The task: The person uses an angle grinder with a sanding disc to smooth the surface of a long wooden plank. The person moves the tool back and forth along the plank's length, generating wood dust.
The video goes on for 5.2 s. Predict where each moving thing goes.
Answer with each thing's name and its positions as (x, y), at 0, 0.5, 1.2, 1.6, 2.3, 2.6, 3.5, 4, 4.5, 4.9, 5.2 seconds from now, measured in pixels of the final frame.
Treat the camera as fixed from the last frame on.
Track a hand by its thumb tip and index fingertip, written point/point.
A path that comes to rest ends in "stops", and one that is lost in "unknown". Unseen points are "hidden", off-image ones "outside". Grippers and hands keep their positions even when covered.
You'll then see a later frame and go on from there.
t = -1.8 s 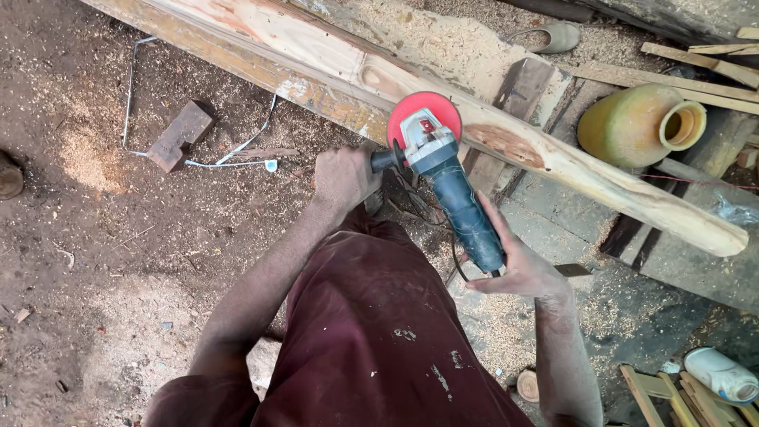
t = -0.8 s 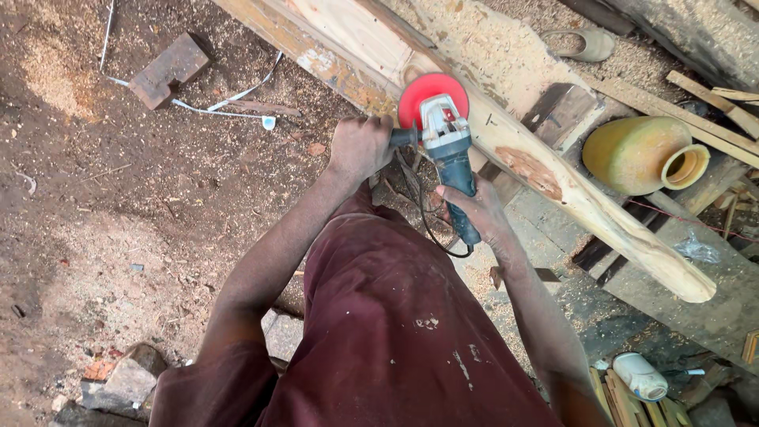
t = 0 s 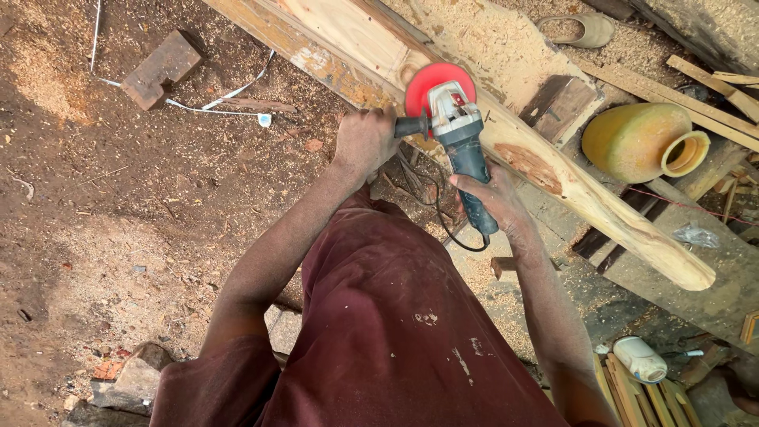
blue angle grinder with red sanding disc: (458, 136) (460, 135) (441, 129) (440, 137) (454, 151) (480, 169) (429, 175) (526, 229) (444, 163) (402, 120) (388, 106)
left hand: (393, 126)/(379, 122) (394, 119)/(384, 119) (372, 122)/(365, 117) (377, 127)/(364, 123) (389, 128)/(383, 128) (411, 135)/(405, 138) (372, 158)/(367, 158) (476, 191)/(472, 192) (388, 169)/(374, 145) (320, 96)/(310, 97) (303, 87)/(298, 89)
right hand: (453, 176)/(459, 171) (456, 176)/(459, 168) (435, 173)/(439, 175) (433, 179)/(438, 175) (454, 190)/(449, 191) (487, 202)/(474, 206) (435, 208)/(433, 210) (519, 252)/(507, 255) (452, 197)/(444, 204) (412, 146)/(405, 162) (405, 141)/(397, 155)

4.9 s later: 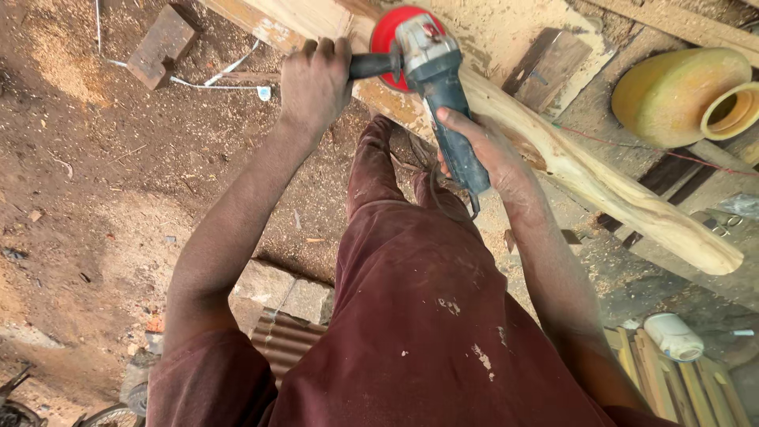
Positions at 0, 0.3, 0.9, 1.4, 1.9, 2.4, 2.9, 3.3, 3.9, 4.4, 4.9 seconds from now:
blue angle grinder with red sanding disc: (433, 75) (415, 60) (413, 76) (595, 196) (394, 101) (579, 205) (521, 166) (412, 94) (665, 265) (482, 165) (663, 253)
left hand: (342, 57)/(331, 58) (322, 48)/(317, 51) (321, 71)/(307, 70) (524, 165)/(523, 165) (331, 94)/(316, 106) (513, 167)/(514, 165) (456, 136)/(455, 136) (334, 76)/(319, 72) (599, 217)/(614, 208) (416, 143)/(413, 148) (602, 216)/(613, 207)
right hand: (443, 105)/(437, 125) (434, 101)/(428, 117) (434, 124)/(432, 128) (592, 229)/(574, 229) (411, 149)/(410, 145) (580, 241)/(566, 234) (528, 206)/(514, 198) (436, 145)/(421, 159) (664, 293)/(641, 287) (494, 212)/(494, 196) (654, 279)/(634, 276)

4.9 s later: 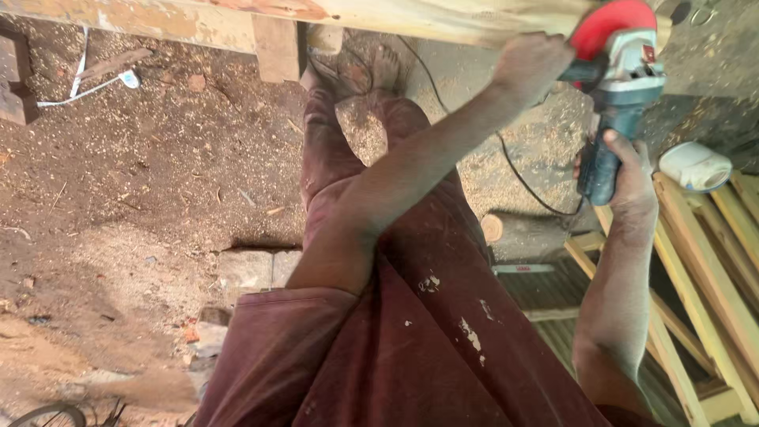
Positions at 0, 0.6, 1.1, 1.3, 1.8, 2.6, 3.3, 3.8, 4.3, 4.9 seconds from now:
blue angle grinder with red sanding disc: (621, 95) (442, 64) (412, 39) (344, 41) (494, 104) (331, 53) (568, 105) (394, 85) (618, 131) (404, 66)
left hand: (542, 78)/(550, 61) (349, 76)/(347, 70) (311, 48)/(311, 48) (241, 49)/(229, 33) (405, 78)/(402, 82) (252, 46)/(242, 35) (499, 68)/(498, 68) (324, 83)/(321, 78) (550, 95)/(551, 91) (318, 59)/(310, 52)
right hand: (606, 135)/(590, 139) (450, 109)/(450, 111) (412, 92)/(413, 93) (354, 92)/(362, 90) (489, 144)/(481, 141) (352, 95)/(352, 90) (562, 135)/(544, 140) (410, 136)/(417, 120) (608, 159)/(591, 161) (428, 119)/(423, 120)

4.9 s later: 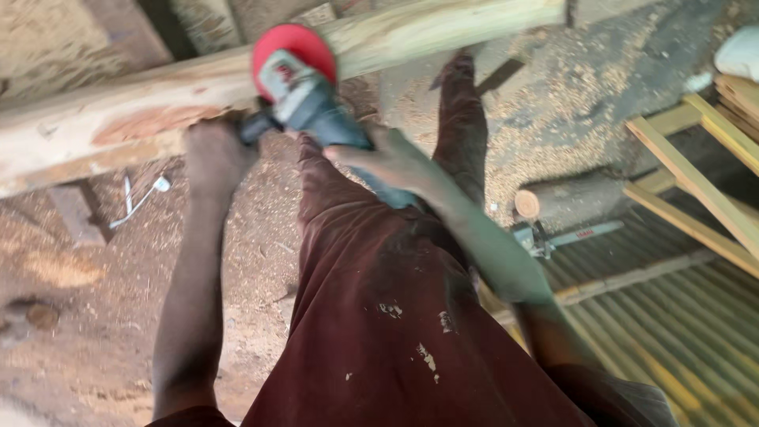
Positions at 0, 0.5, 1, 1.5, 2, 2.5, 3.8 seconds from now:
blue angle grinder with red sanding disc: (313, 109) (590, 67) (383, 95) (309, 119) (560, 69) (337, 110) (409, 104)
left hand: (247, 131)/(238, 128) (507, 62)/(510, 41) (306, 111)/(301, 110) (254, 150)/(244, 146) (466, 71)/(460, 76) (269, 138)/(271, 137) (327, 124)/(328, 121)
right hand: (332, 156)/(345, 151) (592, 105)/(573, 114) (392, 142)/(396, 141) (329, 165)/(339, 145) (552, 113)/(549, 110) (365, 157)/(371, 155) (421, 148)/(420, 139)

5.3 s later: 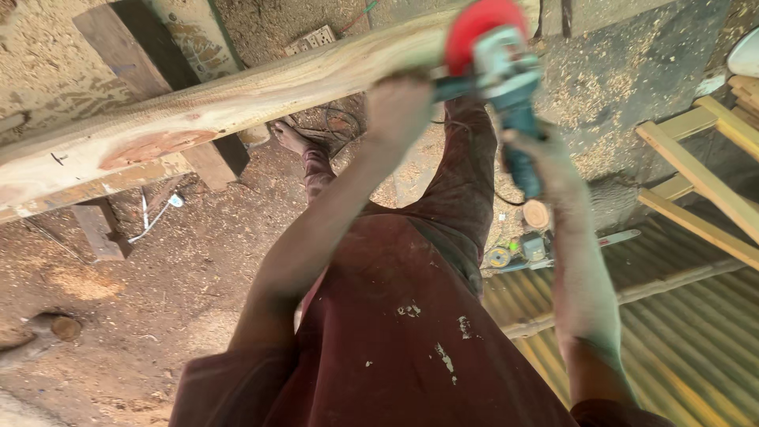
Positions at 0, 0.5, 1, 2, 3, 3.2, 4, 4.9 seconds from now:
blue angle grinder with red sanding disc: (510, 89) (317, 134) (584, 82) (542, 90) (432, 73) (346, 105) (388, 129) (402, 133)
left hand: (420, 94)/(415, 93) (267, 149)/(257, 170) (485, 58)/(485, 51) (445, 73)/(445, 73) (331, 94)/(329, 94) (275, 127)/(268, 128) (334, 138)/(323, 147) (344, 150)/(340, 150)
right hand: (504, 135)/(505, 132) (344, 180)/(360, 157) (581, 110)/(570, 118) (558, 126)/(540, 128) (466, 120)/(455, 136) (389, 149)/(388, 155) (421, 185)/(422, 155) (433, 187)/(436, 159)

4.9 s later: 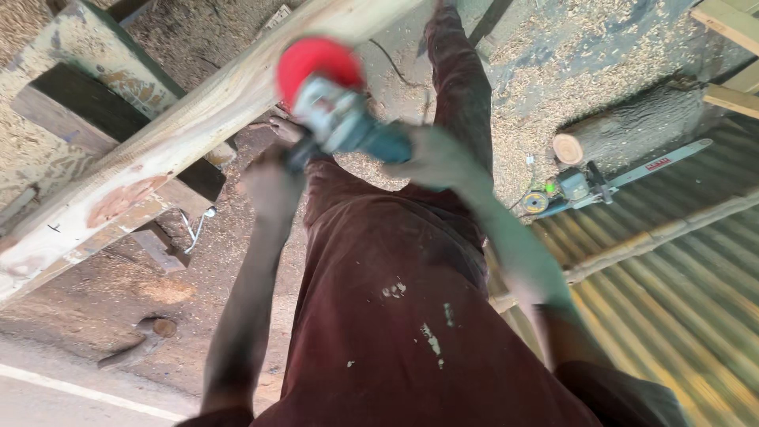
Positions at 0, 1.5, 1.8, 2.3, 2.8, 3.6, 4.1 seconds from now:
blue angle grinder with red sanding disc: (345, 120) (486, 64) (510, 38) (288, 152) (572, 42) (541, 28) (253, 203)
left hand: (294, 152)/(288, 155) (385, 96)/(382, 94) (397, 63)/(396, 59) (264, 180)/(253, 180) (450, 54)/(450, 45) (442, 41)/(442, 29) (233, 218)/(236, 231)
right hand: (386, 173)/(390, 138) (490, 130)/(499, 112) (508, 107)/(512, 77) (326, 208)/(352, 175) (561, 106)/(567, 80) (544, 95)/(543, 83) (291, 236)/(299, 199)

